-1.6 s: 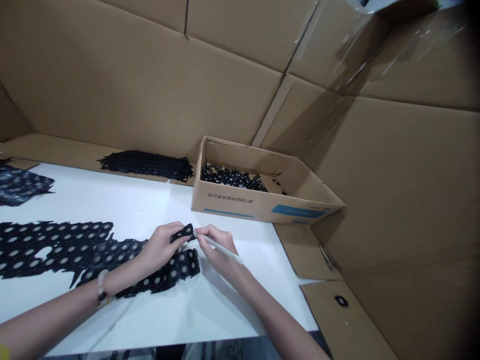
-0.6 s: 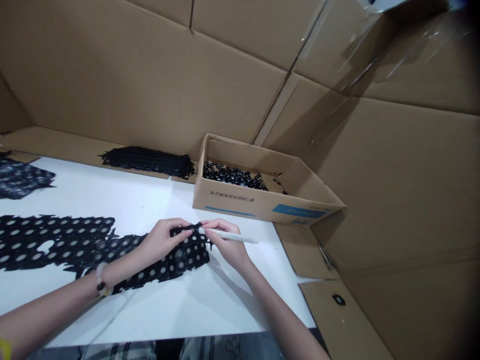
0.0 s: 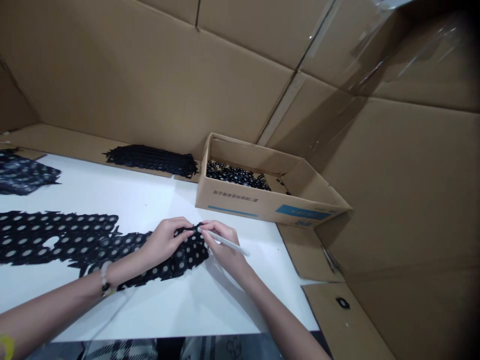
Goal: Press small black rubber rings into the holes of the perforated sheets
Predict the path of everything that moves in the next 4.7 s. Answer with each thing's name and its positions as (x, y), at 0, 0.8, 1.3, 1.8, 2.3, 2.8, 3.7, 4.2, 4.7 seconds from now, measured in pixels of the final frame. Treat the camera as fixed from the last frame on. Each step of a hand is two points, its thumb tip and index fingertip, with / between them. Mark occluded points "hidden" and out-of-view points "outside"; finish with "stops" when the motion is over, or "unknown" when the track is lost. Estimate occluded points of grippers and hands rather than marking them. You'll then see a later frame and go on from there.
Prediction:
white pen-shaped craft knife: (225, 242) (232, 240) (222, 244) (240, 236) (231, 242) (223, 243) (226, 242) (232, 240) (232, 242)
right hand: (205, 231)/(200, 232) (208, 233)/(205, 235) (204, 235)/(199, 238) (214, 227)/(211, 229) (207, 234)/(202, 234) (204, 231)/(200, 233) (205, 231)/(201, 232) (208, 235)/(206, 238) (207, 233)/(204, 235)

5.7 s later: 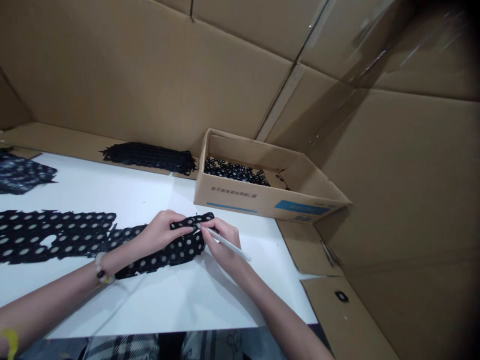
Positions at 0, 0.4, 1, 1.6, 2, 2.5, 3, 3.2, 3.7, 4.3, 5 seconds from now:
white pen-shaped craft knife: (227, 243) (235, 240) (231, 241) (227, 241) (229, 236) (217, 239) (237, 234) (225, 238) (224, 237) (222, 244) (223, 238)
left hand: (194, 227)/(185, 234) (193, 230)/(191, 232) (192, 228)/(193, 230) (193, 235)/(190, 230) (190, 230)/(186, 234) (191, 230)/(185, 237) (187, 225)/(188, 230) (189, 231)/(190, 234) (188, 229)/(191, 230) (187, 235)/(180, 237) (189, 231)/(181, 236)

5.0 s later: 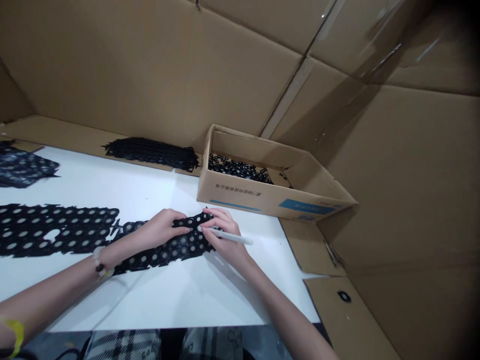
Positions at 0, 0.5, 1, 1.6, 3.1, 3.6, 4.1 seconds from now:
black perforated rubber sheet: (167, 248) (168, 246) (174, 246) (175, 246) (176, 245) (180, 240) (182, 242)
left hand: (192, 228)/(185, 233) (190, 225)/(185, 231) (192, 225)/(195, 226) (194, 225)/(195, 229) (193, 228)/(183, 233) (187, 222)/(187, 226) (191, 224)/(194, 227)

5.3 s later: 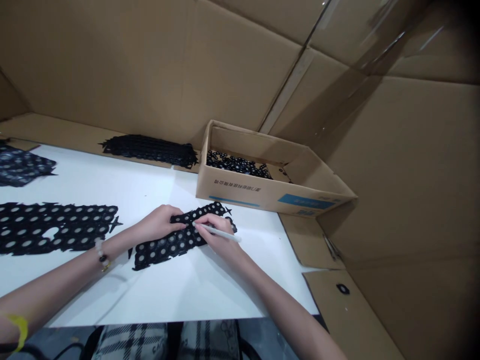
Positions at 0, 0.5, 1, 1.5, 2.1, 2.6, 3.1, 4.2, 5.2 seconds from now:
white pen-shaped craft knife: (217, 232) (214, 234) (225, 229) (226, 228) (221, 222) (235, 214) (223, 224) (215, 227) (213, 226)
left hand: (188, 225)/(179, 229) (191, 224)/(179, 229) (186, 217)/(185, 221) (187, 221)/(189, 224) (180, 222)/(178, 228) (183, 220)/(185, 221) (183, 217)/(186, 219) (182, 218)/(180, 219) (171, 214)/(178, 219)
right hand: (199, 226)/(195, 227) (198, 225)/(193, 228) (207, 220)/(205, 226) (203, 221)/(200, 223) (224, 205)/(205, 203) (239, 199)/(216, 208) (205, 216)/(204, 216) (195, 221)/(196, 221) (193, 217)/(193, 221)

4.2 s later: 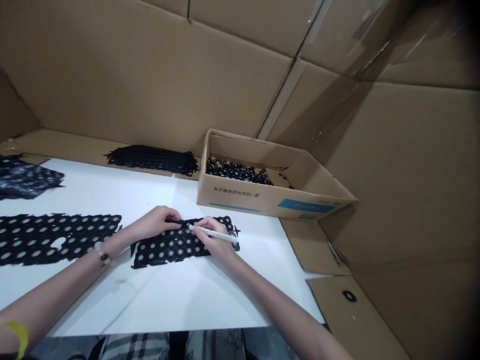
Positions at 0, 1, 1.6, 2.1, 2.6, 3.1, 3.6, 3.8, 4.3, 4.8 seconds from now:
white pen-shaped craft knife: (215, 234) (213, 232) (233, 226) (229, 229) (218, 235) (221, 238) (219, 235) (219, 236) (217, 236) (217, 232)
black perforated rubber sheet: (185, 242) (185, 240) (183, 243) (182, 244) (183, 246) (184, 250) (184, 249) (183, 248) (179, 245) (174, 243)
left hand: (183, 225)/(181, 227) (172, 222)/(178, 227) (186, 232)/(184, 223) (184, 233)/(193, 218) (186, 235)/(190, 219) (190, 242)/(188, 243) (191, 241)/(189, 242) (189, 235)/(184, 237) (182, 227)/(178, 230) (171, 228)/(169, 231)
right hand: (196, 228)/(196, 228) (193, 224)/(193, 229) (214, 212)/(214, 214) (209, 218)/(209, 220) (198, 227)/(205, 222) (197, 241)/(202, 228) (197, 238)/(203, 227) (198, 236)/(203, 226) (199, 223)/(193, 218) (202, 219)/(200, 222)

